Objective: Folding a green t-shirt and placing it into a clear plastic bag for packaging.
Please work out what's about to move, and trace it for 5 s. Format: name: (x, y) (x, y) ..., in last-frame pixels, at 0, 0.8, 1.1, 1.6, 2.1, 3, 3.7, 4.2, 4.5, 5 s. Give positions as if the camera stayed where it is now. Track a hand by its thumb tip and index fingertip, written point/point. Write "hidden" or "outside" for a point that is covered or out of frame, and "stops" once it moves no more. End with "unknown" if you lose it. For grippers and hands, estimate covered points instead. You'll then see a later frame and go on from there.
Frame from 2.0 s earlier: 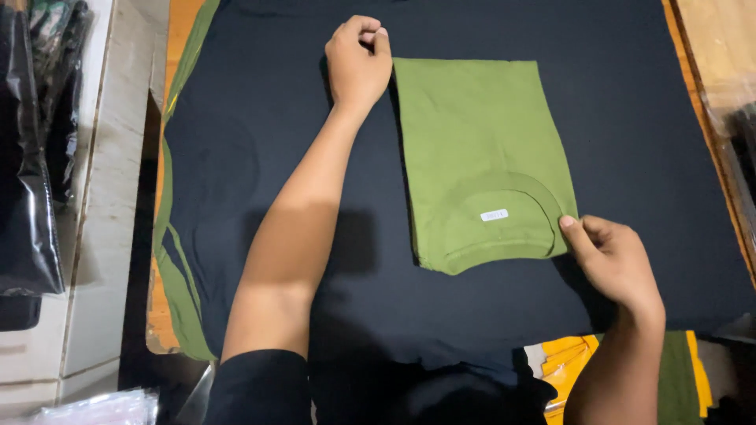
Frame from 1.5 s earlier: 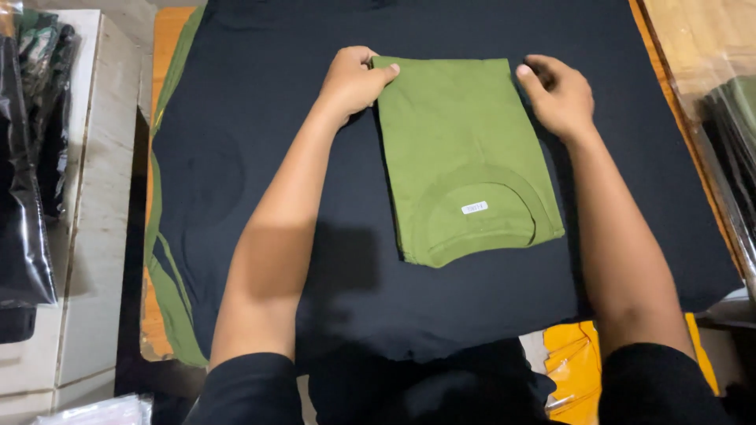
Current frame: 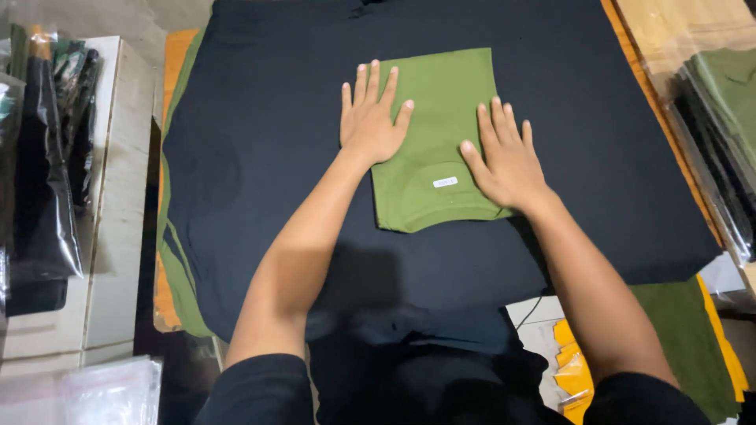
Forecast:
green folded t-shirt: (437, 139) (437, 139) (437, 139) (437, 139) (437, 139) (437, 139) (437, 139) (444, 138) (448, 139) (465, 145)
clear plastic bag: hidden outside outside outside outside (434, 131) (324, 105) (317, 104) stops
left hand: (411, 100)/(393, 67) (328, 339)/(321, 310) outside outside outside (379, 158)/(398, 159) (295, 158)/(316, 132) (420, 240)/(381, 227) (421, 227)/(381, 208) (417, 220)/(408, 209)
right hand: (464, 145)/(482, 106) (495, 210)/(511, 174) (507, 217)/(520, 176) (506, 210)/(516, 172) (496, 219)/(510, 176) (500, 213)/(513, 172) (505, 182)/(521, 153) (491, 122)/(501, 128) (507, 109)/(495, 112) (516, 121)/(504, 106)

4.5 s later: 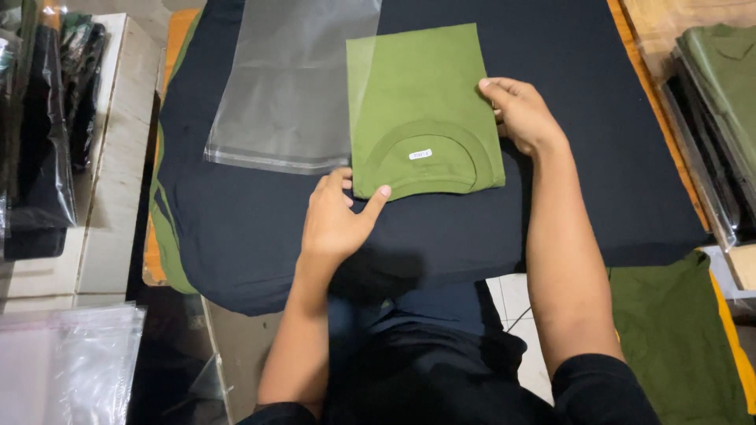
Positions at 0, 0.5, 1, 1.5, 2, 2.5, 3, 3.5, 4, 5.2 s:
green folded t-shirt: (423, 112) (441, 119) (461, 128) (471, 125) (420, 108) (414, 98) (389, 118) (394, 125) (439, 89) (418, 107)
clear plastic bag: (298, 71) (298, 71) (298, 71) (298, 71) (298, 71) (298, 71) (298, 71) (298, 71) (301, 64) (289, 45)
left hand: (387, 192)/(354, 175) (388, 189)/(382, 180) (415, 144)/(386, 130) (460, 129)/(439, 67) (416, 107)/(398, 53) (362, 64)/(349, 51) (329, 42)/(330, 40) (346, 51)/(321, 43) (310, 101)/(294, 100) (318, 56)/(309, 92)
right hand: (482, 83)/(473, 88) (491, 94)/(480, 81) (512, 94)/(500, 85) (481, 99)/(473, 52) (404, 87)/(400, 43) (430, 92)/(405, 41) (414, 120)/(385, 51) (406, 118)/(378, 62) (456, 72)/(438, 8) (439, 103)/(408, 38)

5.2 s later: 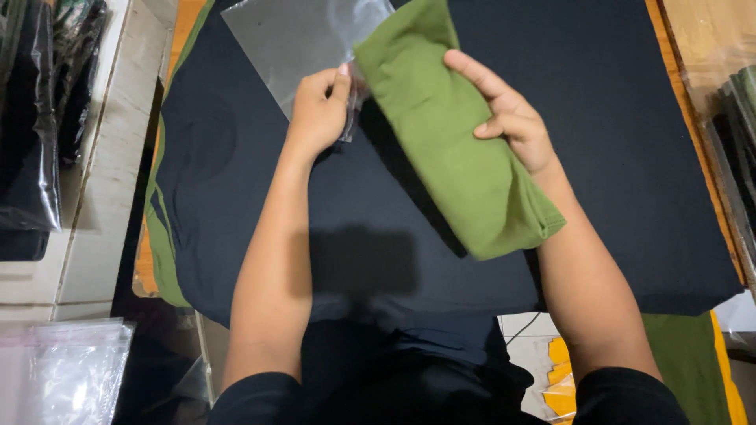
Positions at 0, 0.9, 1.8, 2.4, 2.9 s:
green folded t-shirt: (451, 132) (453, 125) (447, 158) (436, 136) (451, 117)
clear plastic bag: (313, 50) (306, 57) (324, 55) (385, 63) (450, 85)
left hand: (344, 64)/(330, 102) (356, 62)/(344, 103) (422, 103)/(411, 64) (382, 69)/(309, 68) (454, 142)/(362, 79)
right hand: (480, 135)/(449, 57) (480, 126)/(459, 47) (450, 130)/(423, 79) (450, 121)/(439, 60) (464, 98)/(457, 58)

